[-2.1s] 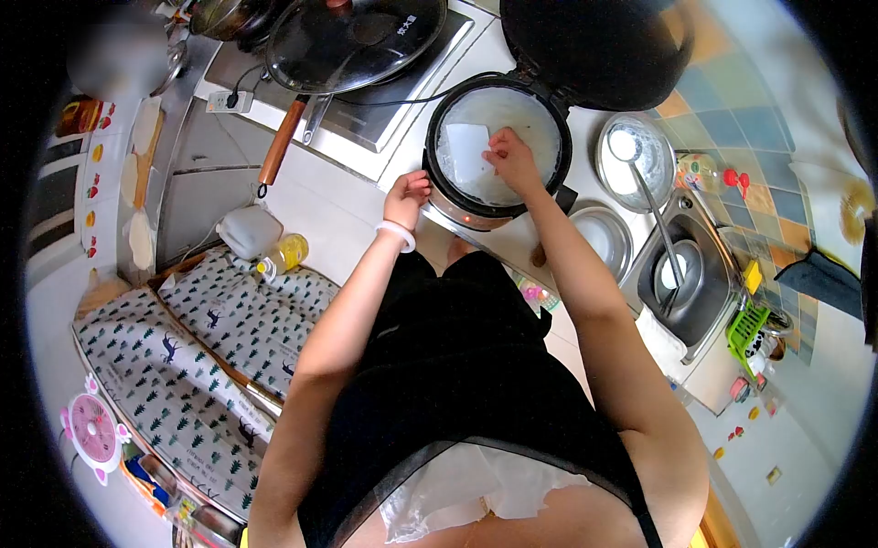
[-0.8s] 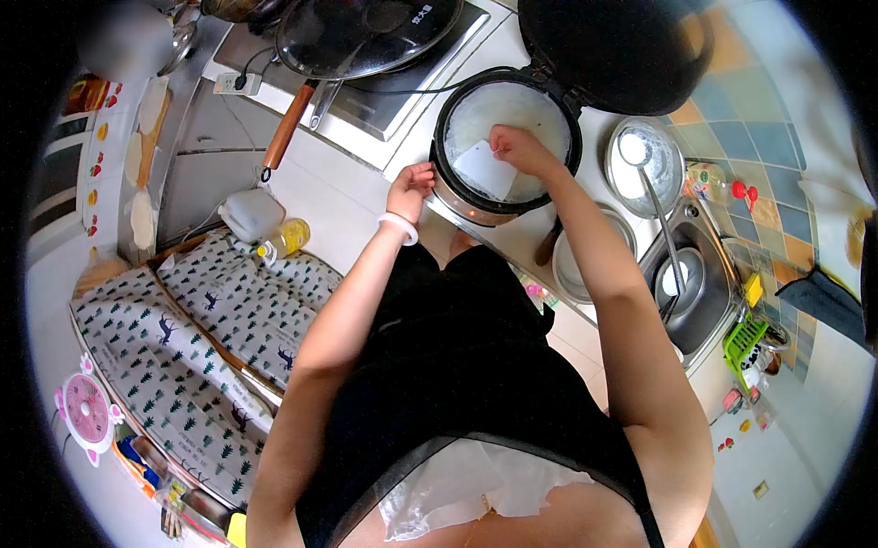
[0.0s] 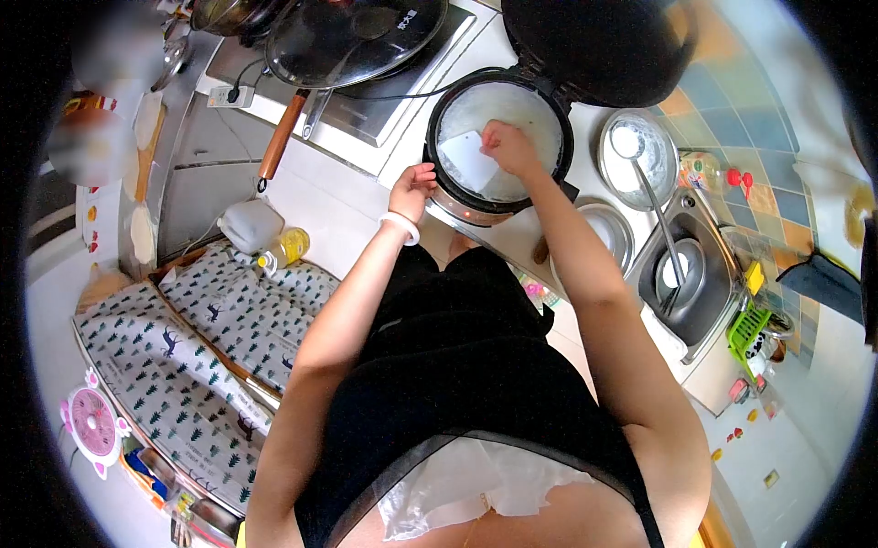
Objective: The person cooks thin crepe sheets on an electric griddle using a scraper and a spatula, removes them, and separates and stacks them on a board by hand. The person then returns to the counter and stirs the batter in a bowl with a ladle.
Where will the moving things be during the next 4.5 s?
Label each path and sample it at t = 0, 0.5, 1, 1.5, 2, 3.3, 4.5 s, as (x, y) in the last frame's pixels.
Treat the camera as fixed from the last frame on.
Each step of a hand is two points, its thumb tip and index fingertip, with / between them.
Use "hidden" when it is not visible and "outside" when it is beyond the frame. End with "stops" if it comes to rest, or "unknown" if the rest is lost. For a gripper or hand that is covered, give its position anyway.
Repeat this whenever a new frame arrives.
white plastic scraper: (469, 160) (589, 154) (646, 178) (604, 241) (587, 266) (584, 259) (584, 259)
electric griddle lid: (597, 41) (597, 41) (597, 41) (597, 41) (597, 41) (599, 29) (562, 67)
left hand: (426, 185)/(431, 165) (420, 169)/(426, 149) (463, 176)/(474, 155) (508, 228)/(530, 218) (482, 249)/(506, 239) (499, 23)/outside (536, 19)/(561, 7)
right hand: (485, 150)/(488, 145) (609, 164)/(614, 155) (659, 193)/(664, 191) (619, 254)/(623, 248) (595, 276)/(597, 282) (672, 110)/(676, 92) (639, 101)/(649, 78)

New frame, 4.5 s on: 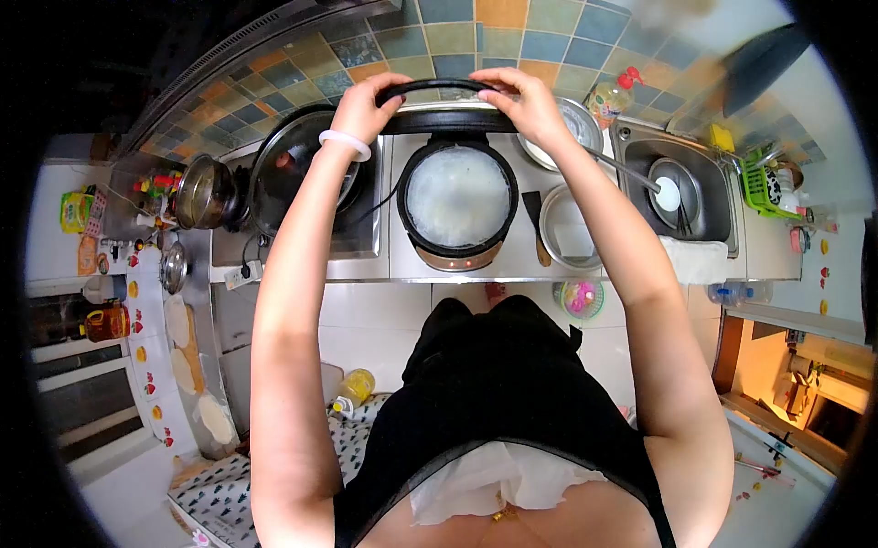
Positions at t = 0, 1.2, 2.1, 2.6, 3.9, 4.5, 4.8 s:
electric griddle lid: (446, 115) (456, 186) (449, 195) (449, 195) hidden hidden hidden
left hand: (398, 100)/(404, 82) (434, 272)/(444, 264) (359, 360)/(353, 345) (281, 428)/(270, 419) (193, 387)/(188, 385) (185, 360)/(178, 359) (185, 361)/(180, 359)
right hand: (482, 96)/(476, 78) (489, 269)/(478, 261) (370, 330)/(350, 332) (275, 407)/(263, 411) (173, 366)/(172, 369) (171, 362)/(167, 360) (171, 356)/(168, 354)

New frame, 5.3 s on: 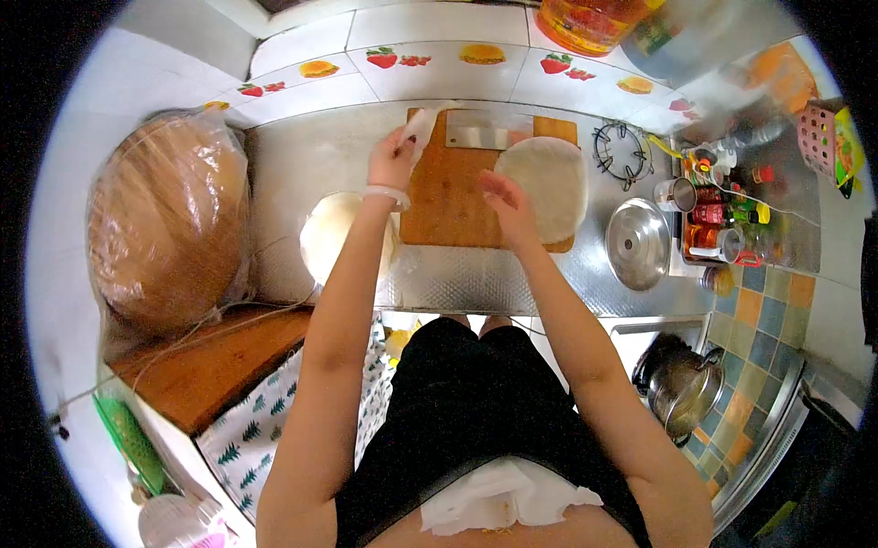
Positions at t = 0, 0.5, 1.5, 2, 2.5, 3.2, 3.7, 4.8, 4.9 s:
thin round crepe sheet: (420, 132) (410, 271) (346, 242) (345, 243) (341, 243) stops
left hand: (412, 144)/(416, 132) (365, 302)/(364, 274) (339, 284)/(328, 279) (342, 290)/(331, 289) (351, 296)/(343, 288) (343, 282)/(334, 281) stops
right hand: (485, 194)/(484, 175) (467, 255)/(438, 250) (365, 238)/(365, 228) (376, 239)/(372, 223) (365, 285)/(351, 275) (346, 273)/(348, 270) (339, 272)/(332, 267) stops

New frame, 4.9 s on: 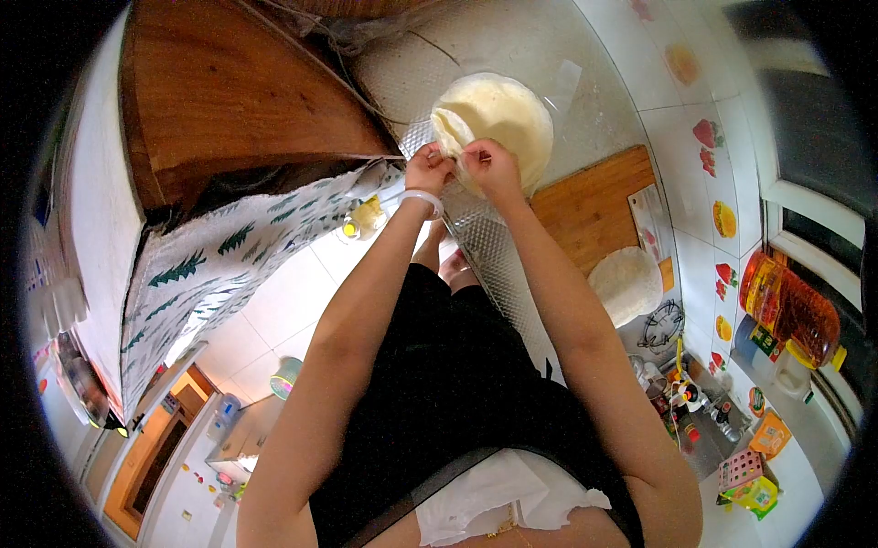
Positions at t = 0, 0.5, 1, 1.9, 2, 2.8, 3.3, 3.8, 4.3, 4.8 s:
left hand: (453, 161)/(446, 146) (441, 167)/(436, 153) (446, 164)/(442, 149) (436, 167)/(431, 155) (434, 168)/(430, 156) (448, 167)/(442, 149) (437, 171)/(420, 148) (433, 170)/(429, 162) (457, 156)/(454, 148) (457, 168)/(453, 152)
right hand: (467, 156)/(469, 152) (500, 133)/(499, 130) (457, 164)/(464, 154) (497, 136)/(498, 134) (508, 132)/(507, 130) (463, 160)/(464, 152) (486, 144)/(486, 141) (519, 130)/(513, 124) (461, 155)/(468, 146) (493, 135)/(492, 133)

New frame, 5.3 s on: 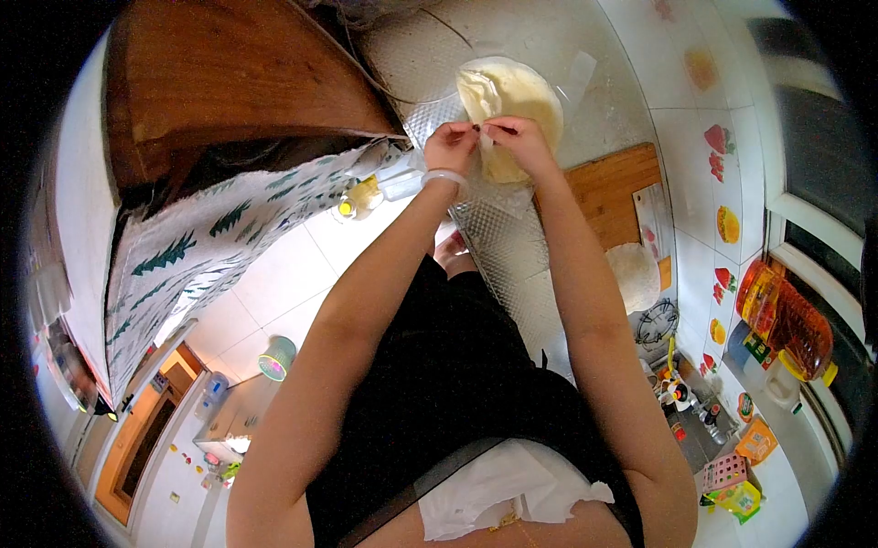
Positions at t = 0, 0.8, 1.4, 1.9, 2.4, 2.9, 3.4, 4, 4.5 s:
left hand: (476, 132)/(470, 124) (453, 129)/(449, 129) (438, 132)/(436, 133) (450, 143)/(433, 133) (436, 145)/(428, 135) (422, 145)/(415, 140) (411, 149)/(405, 142) (421, 150)/(421, 139) (414, 160)/(417, 150)
right hand: (485, 130)/(484, 126) (480, 130)/(478, 126) (517, 119)/(517, 103) (508, 120)/(518, 116) (502, 117)/(506, 112) (474, 129)/(479, 120) (458, 140)/(463, 127) (442, 151)/(446, 116) (445, 150)/(454, 129)

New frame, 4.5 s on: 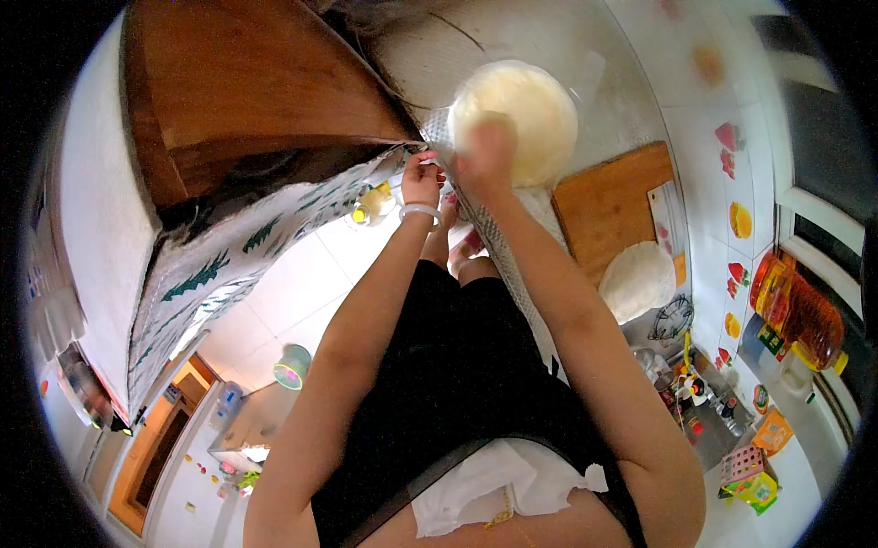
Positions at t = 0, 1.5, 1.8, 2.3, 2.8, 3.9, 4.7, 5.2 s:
thin round crepe sheet: (514, 122) (523, 120) (523, 118) (524, 118) (522, 118) (517, 121) (524, 127) (536, 143)
left hand: (433, 166)/(435, 156) (456, 123)/(449, 113) (456, 117)/(451, 112) (459, 112)/(452, 108) (455, 131)/(462, 121) (455, 137)/(446, 126) (487, 161)/(482, 120) (538, 214)/(557, 181)
right hand: (464, 155)/(472, 133) (517, 128)/(515, 130) (542, 121)/(540, 123) (475, 149)/(483, 127) (528, 140)/(537, 129) (485, 172)/(494, 137) (516, 190)/(541, 157) (569, 247)/(600, 233)

